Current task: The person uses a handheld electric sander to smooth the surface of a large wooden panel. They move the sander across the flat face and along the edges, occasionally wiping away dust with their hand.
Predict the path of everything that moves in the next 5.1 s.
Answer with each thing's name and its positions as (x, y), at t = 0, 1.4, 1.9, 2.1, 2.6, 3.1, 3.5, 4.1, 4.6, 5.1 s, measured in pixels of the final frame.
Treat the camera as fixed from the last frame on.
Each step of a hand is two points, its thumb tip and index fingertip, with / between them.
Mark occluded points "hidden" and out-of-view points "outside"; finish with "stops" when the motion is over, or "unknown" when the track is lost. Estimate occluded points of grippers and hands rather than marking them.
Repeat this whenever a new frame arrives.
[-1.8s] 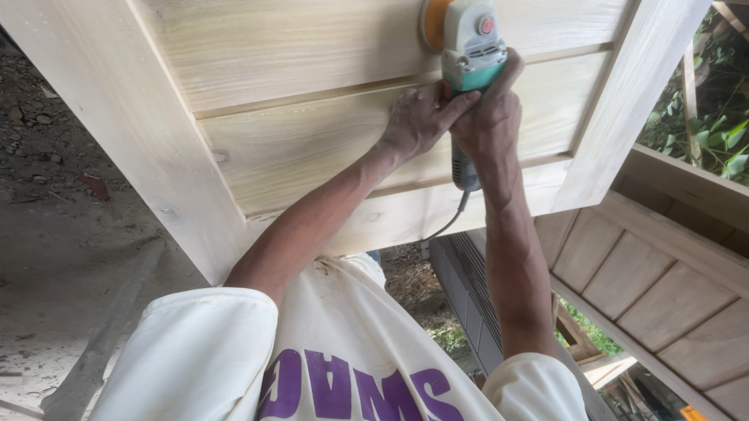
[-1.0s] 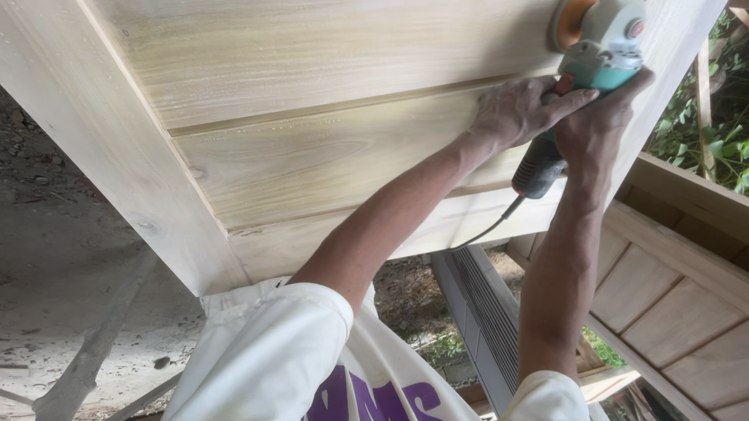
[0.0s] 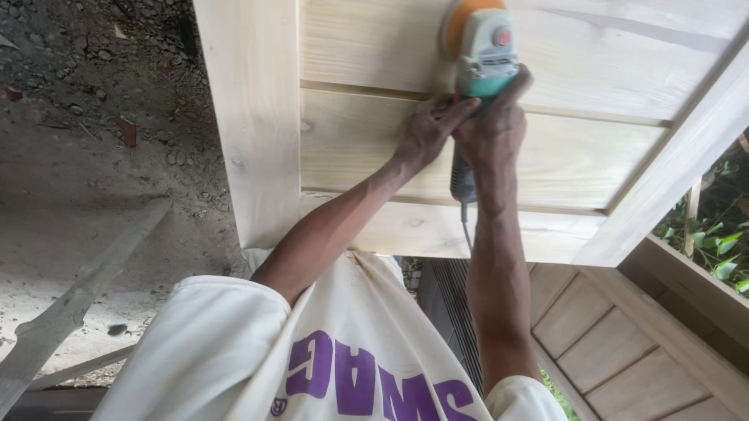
green corded sander with orange disc: (483, 82) (397, 45) (433, 43) (380, 43) (468, 49) (571, 79) (643, 106) (696, 108) (665, 154) (581, 132)
left hand: (472, 109)/(469, 107) (377, 71)/(387, 72) (409, 68)/(418, 69) (367, 67)/(380, 71) (452, 73)/(451, 84) (553, 100)/(528, 105) (476, 88)/(483, 23) (401, 48)/outside (388, 50)/outside (454, 57)/outside
right hand: (458, 90)/(509, 71) (364, 55)/(414, 24) (397, 51)/(449, 27) (359, 64)/(409, 23) (438, 51)/(492, 33) (538, 81)/(604, 70) (609, 118)/(686, 97) (668, 123)/(748, 101) (635, 157)/(703, 150) (550, 137)/(614, 128)

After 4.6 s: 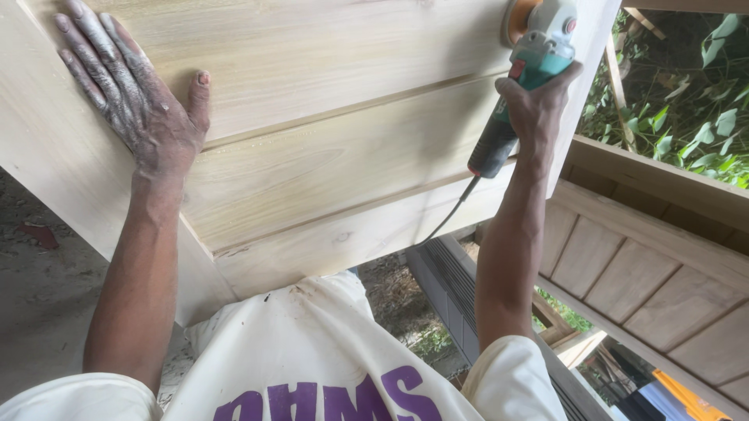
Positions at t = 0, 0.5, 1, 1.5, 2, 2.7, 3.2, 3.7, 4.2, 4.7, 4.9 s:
green corded sander with orange disc: (532, 70) (441, 81) (430, 92) (526, 70) (372, 89) (249, 121) (254, 120) (250, 135) (238, 117) (218, 40) (215, 39)
left hand: (206, 74)/(112, 25) (284, 54)/outside (224, 43)/outside (336, 89)/(292, 36) (346, 122)/(362, 112) (237, 143)/(263, 132) (240, 140)/(263, 131) (235, 151)/(260, 144) (221, 131)/(250, 136) (195, 63)/(239, 74) (183, 63)/(229, 64)
right hand: (507, 84)/(564, 54) (417, 95)/(467, 66) (407, 99)/(452, 71) (511, 80)/(561, 49) (356, 98)/(390, 66) (231, 142)/(265, 90) (234, 144)/(265, 95) (225, 159)/(258, 105) (208, 135)/(244, 86) (183, 53)/(225, 15) (187, 52)/(231, 15)

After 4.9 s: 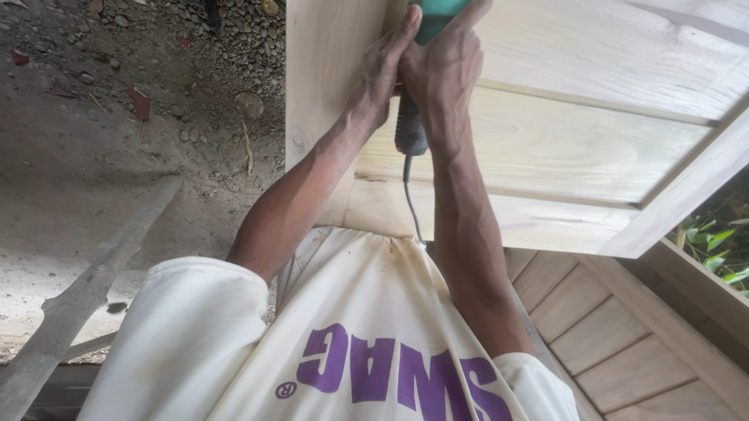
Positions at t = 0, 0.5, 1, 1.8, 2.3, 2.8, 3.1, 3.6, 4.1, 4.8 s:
green corded sander with orange disc: (438, 14) (406, 110) (541, 140) (519, 126) (645, 169) (648, 173) (577, 135) (494, 319) (512, 417) (462, 409)
left hand: (407, 27)/(420, 38) (385, 115)/(400, 110) (453, 121)/(450, 101) (457, 36)/outside (576, 120)/(591, 53) (542, 115)/(573, 79) (485, 91)/(478, 13) (368, 206)/(325, 150) (456, 210)/(436, 172) (93, 174)/(73, 158)
right hand: (406, 15)/outside (380, 116)/(446, 91) (509, 137)/(567, 131) (492, 140)/(564, 122) (615, 170)/(676, 171) (631, 172)/(645, 168) (554, 151)/(611, 141) (505, 333)/(490, 286) outside/(511, 392) (454, 412)/(482, 380)

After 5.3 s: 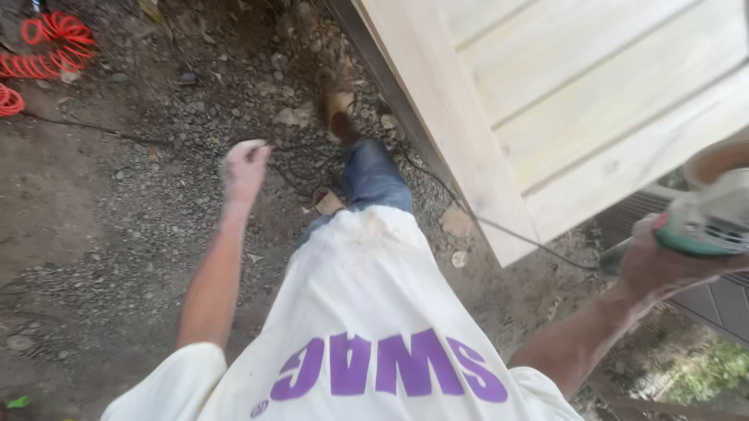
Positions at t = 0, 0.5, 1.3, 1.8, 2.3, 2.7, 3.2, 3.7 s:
green corded sander with orange disc: (698, 228) (515, 110) (474, 120) (482, 99) (419, 106) (413, 110) (416, 116) (465, 98)
left hand: (264, 151)/(259, 146) (452, 130)/(445, 126) (481, 127)/(465, 132) (493, 103)/(470, 123) (429, 114)/(421, 126) (424, 115)/(414, 127) (428, 124)/(417, 135) (475, 103)/(460, 121)
right hand: (656, 221)/(741, 223) (493, 119)/(540, 95) (459, 126)/(505, 103) (466, 103)/(508, 79) (399, 123)/(448, 81) (401, 121)/(440, 85) (413, 131)/(446, 92) (444, 109)/(493, 78)

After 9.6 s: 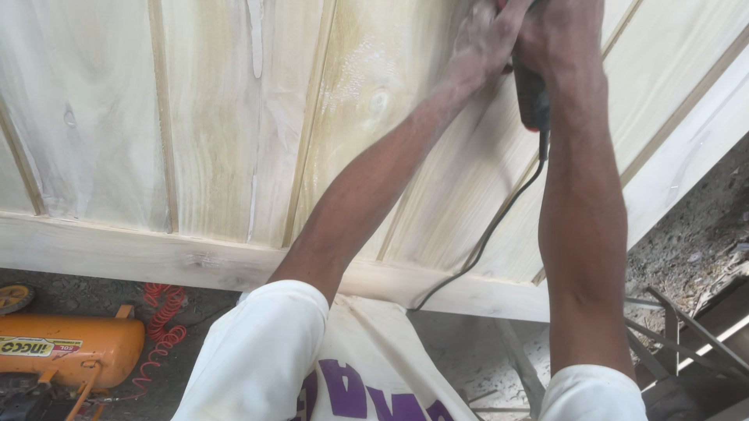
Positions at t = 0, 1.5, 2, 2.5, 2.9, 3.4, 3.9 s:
green corded sander with orange disc: (531, 64) (440, 92) (485, 2) (478, 3) (391, 136) outside (490, 76)
left hand: outside/(517, 15) (447, 110)/(455, 96) outside/(497, 16) outside/(489, 12) (399, 153)/(415, 132) outside/(481, 26) outside/(474, 15)
right hand: (506, 8)/outside (440, 117)/(465, 58) unknown

